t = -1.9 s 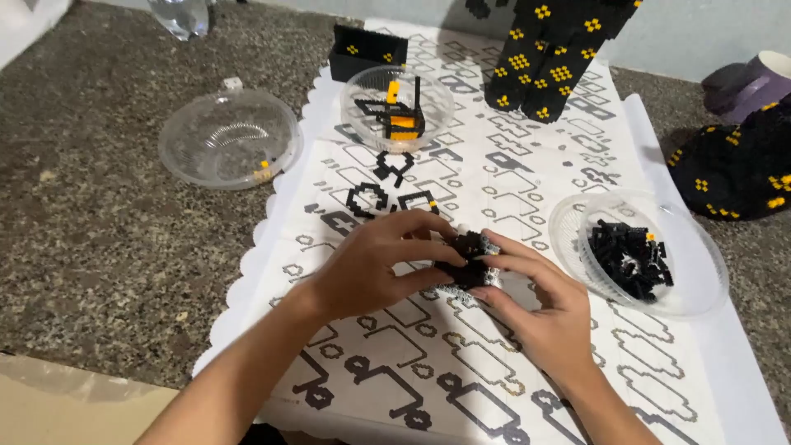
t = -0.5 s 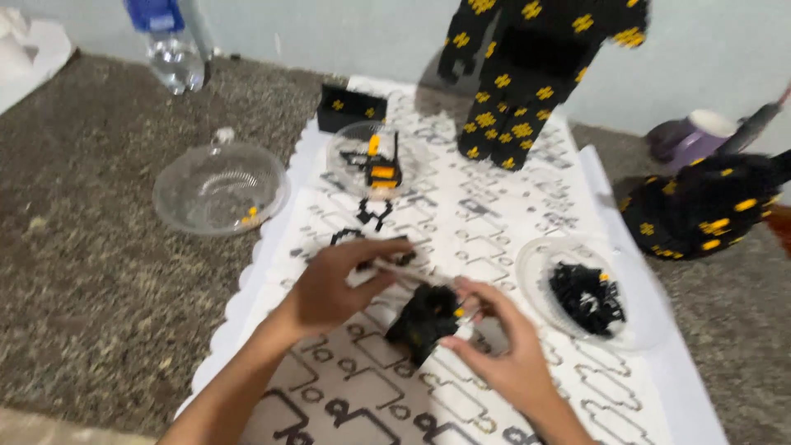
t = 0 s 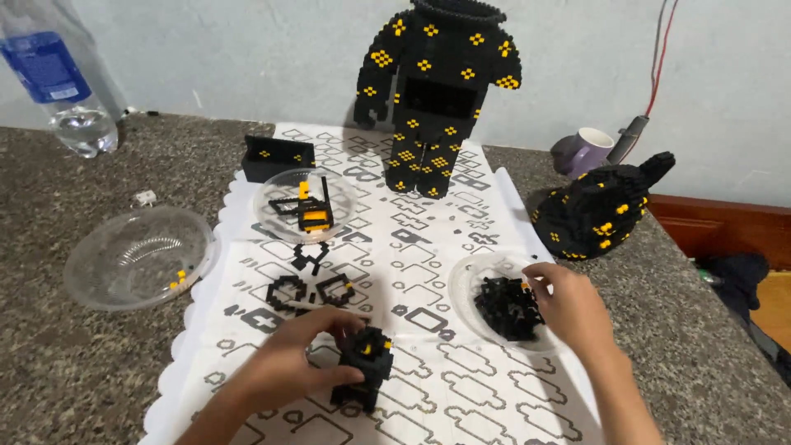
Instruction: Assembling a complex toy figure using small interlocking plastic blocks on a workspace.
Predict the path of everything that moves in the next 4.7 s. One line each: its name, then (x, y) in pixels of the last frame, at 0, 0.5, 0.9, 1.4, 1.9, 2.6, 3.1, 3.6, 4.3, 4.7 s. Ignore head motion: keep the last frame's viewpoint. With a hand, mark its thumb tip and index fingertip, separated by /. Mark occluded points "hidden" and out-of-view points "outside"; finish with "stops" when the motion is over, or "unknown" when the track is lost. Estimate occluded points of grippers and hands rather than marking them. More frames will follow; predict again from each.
small black block assembly with yellow spots: (363, 367) (365, 381) (365, 381) (365, 381) (365, 381) (362, 382) (354, 368) (395, 348) (399, 358) (400, 360)
tiny yellow brick: hidden hidden hidden hidden hidden (192, 272) hidden hidden (369, 346) (371, 351)
left hand: (356, 376)/(359, 330) (324, 308)/(326, 294) (318, 316)/(319, 310) (260, 274)/(266, 271) (327, 296)/(329, 276) (169, 277)/(191, 277) (287, 331)/(300, 318) (364, 332)/(367, 329) (366, 345)/(369, 338) (365, 347)/(369, 343)
right hand: (534, 283)/(525, 274) (496, 289)/(494, 277) (366, 284)/(350, 278) (337, 296)/(341, 271) (332, 302)/(331, 274) (374, 403)/(340, 333) (344, 406)/(330, 336) (366, 373)/(359, 305) (368, 384)/(357, 324) (368, 385)/(356, 333)

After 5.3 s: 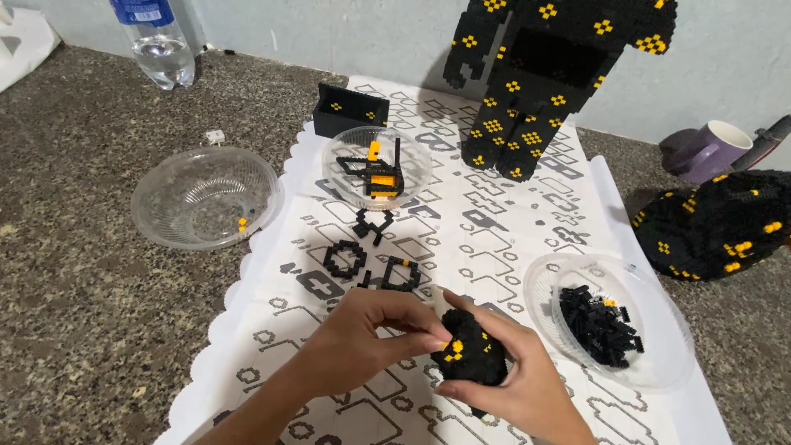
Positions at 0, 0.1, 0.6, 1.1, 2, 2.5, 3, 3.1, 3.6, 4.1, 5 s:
small black block assembly with yellow spots: (470, 352) (471, 350) (475, 349) (475, 349) (477, 347) (477, 348) (476, 347) (476, 347) (475, 348) (474, 341) (468, 371)
left hand: (441, 341)/(445, 337) (440, 337)/(441, 335) (441, 337)/(443, 337) (436, 341)/(437, 340) (439, 336)/(444, 340) (439, 336)/(442, 341) (439, 338)/(442, 343) (438, 337)/(441, 341) (441, 336)/(444, 341) (443, 340)/(450, 331) (455, 354)/(469, 319)
right hand: (434, 388)/(440, 305) (434, 385)/(450, 294) (434, 384)/(458, 290) (434, 381)/(463, 290) (437, 378)/(464, 284) (437, 379)/(463, 285) (438, 378)/(462, 285) (437, 379)/(462, 286) (437, 381)/(462, 288) (435, 366)/(468, 300) (490, 345)/(451, 324)

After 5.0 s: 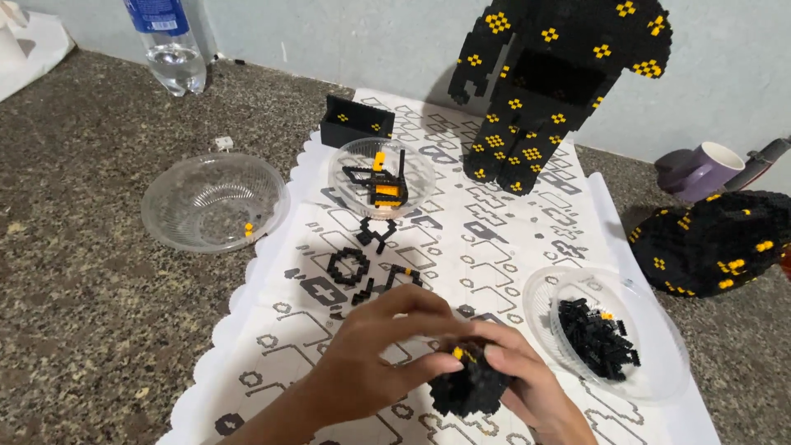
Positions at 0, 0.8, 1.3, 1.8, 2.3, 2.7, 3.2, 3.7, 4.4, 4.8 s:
small black block assembly with yellow spots: (467, 378) (472, 424) (477, 426) (448, 320) (472, 313) (457, 322) (466, 321) (466, 323) stops
tiny yellow brick: (457, 354) hidden hidden hidden hidden (425, 295) (462, 317) stops
left hand: (455, 358)/(469, 325) (477, 341)/(485, 328) (487, 389)/(478, 394) (409, 276)/(459, 313) (429, 300)/(435, 309) (424, 302)/(438, 292) (435, 317)/(456, 313) (441, 321)/(461, 312) (454, 323)/(455, 331) (454, 324)/(452, 330)
right hand: (489, 352)/(450, 332) (502, 287)/(469, 282) (535, 291)/(469, 290) (437, 349)/(466, 274) (512, 304)/(471, 295) (488, 321)/(457, 310) (491, 333)/(485, 302) (485, 330)/(473, 301) stops

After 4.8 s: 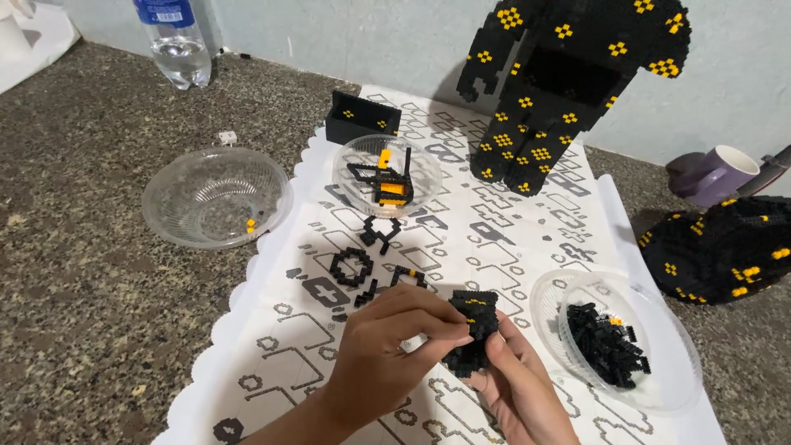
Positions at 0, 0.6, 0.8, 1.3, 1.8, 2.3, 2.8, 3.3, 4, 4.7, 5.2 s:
small black block assembly with yellow spots: (472, 333) (471, 333) (472, 333) (495, 321) (507, 317) (492, 317) (492, 324) (493, 324) (474, 326) (470, 336) (469, 331)
small white plastic mallet: hidden hidden hidden hidden hidden (530, 372) (492, 345) (489, 340) (481, 368) (466, 344) (473, 381)
tiny yellow brick: (470, 321) (467, 322) (466, 321) (494, 307) (504, 298) (490, 301) (481, 301) (475, 305) (466, 310) (462, 313) (458, 315)
left hand: (464, 329)/(462, 335) (458, 328)/(454, 338) (458, 327)/(451, 341) (431, 319)/(437, 305) (417, 326)/(419, 343) (489, 417)/(499, 375) (478, 370)/(475, 355) (460, 373)/(476, 349) (460, 373)/(465, 381) (449, 350)/(436, 378) (451, 383)/(454, 405)
right hand: (490, 333)/(477, 310) (488, 335)/(479, 311) (488, 333)/(477, 312) (519, 311)/(506, 307) (541, 312)/(508, 297) (526, 312)/(497, 300) (517, 317)/(494, 311) (511, 315)/(490, 306) (494, 323)/(490, 317) (490, 326)/(475, 319) (484, 325)/(483, 319)

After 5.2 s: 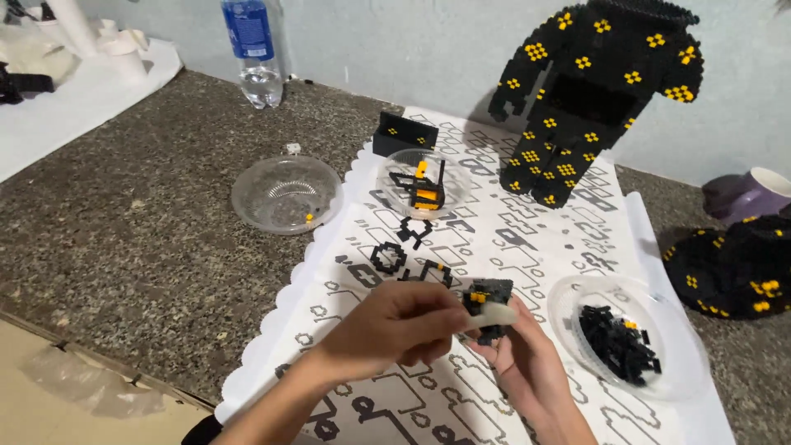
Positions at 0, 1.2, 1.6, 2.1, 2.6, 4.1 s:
small black block assembly with yellow spots: (488, 309) (478, 317) (474, 318) (479, 320) (491, 310) (524, 310)
small white plastic mallet: (482, 319) (471, 327) (472, 327) (478, 317) (408, 297) (364, 286)
tiny yellow brick: (481, 298) (470, 308) (464, 307) (476, 301) (487, 296) (522, 297)
left hand: (465, 317)/(468, 337) (451, 327)/(449, 351) (453, 329)/(436, 354) (449, 322)/(454, 335) (390, 306)/(386, 308) (378, 292)/(375, 270)
right hand: (502, 307)/(502, 303) (496, 310)/(479, 296) (493, 310)/(480, 302) (497, 314)/(480, 296) (517, 301)/(492, 293) (554, 303)/(522, 300)

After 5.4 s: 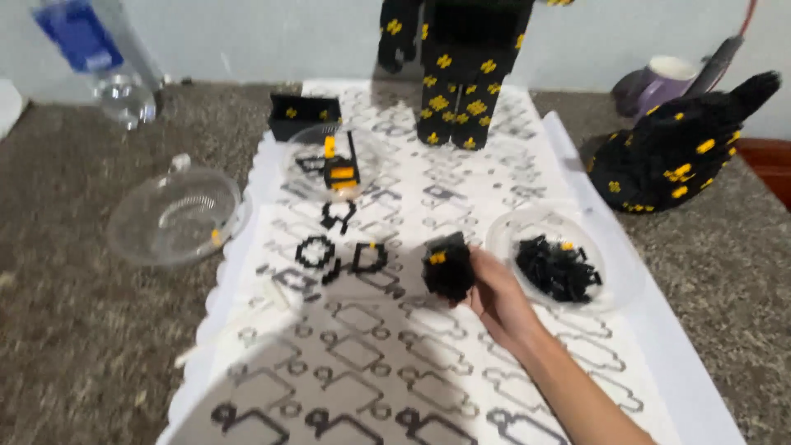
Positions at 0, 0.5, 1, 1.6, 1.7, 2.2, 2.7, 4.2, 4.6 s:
small black block assembly with yellow spots: (447, 268) (446, 274) (455, 273) (462, 285) (456, 279) (465, 274) (465, 278) (458, 286) (438, 288)
tiny yellow brick: (440, 257) (439, 265) (446, 263) (447, 285) (444, 271) (463, 260) (463, 265) (458, 269) (432, 268)
right hand: (470, 259)/(451, 257) (471, 262)/(450, 255) (480, 260)/(458, 258) (476, 279)/(463, 265) (477, 266)/(462, 268) (492, 259)/(455, 261) (492, 260)/(454, 266) (487, 271)/(450, 272) (461, 294)/(441, 281)

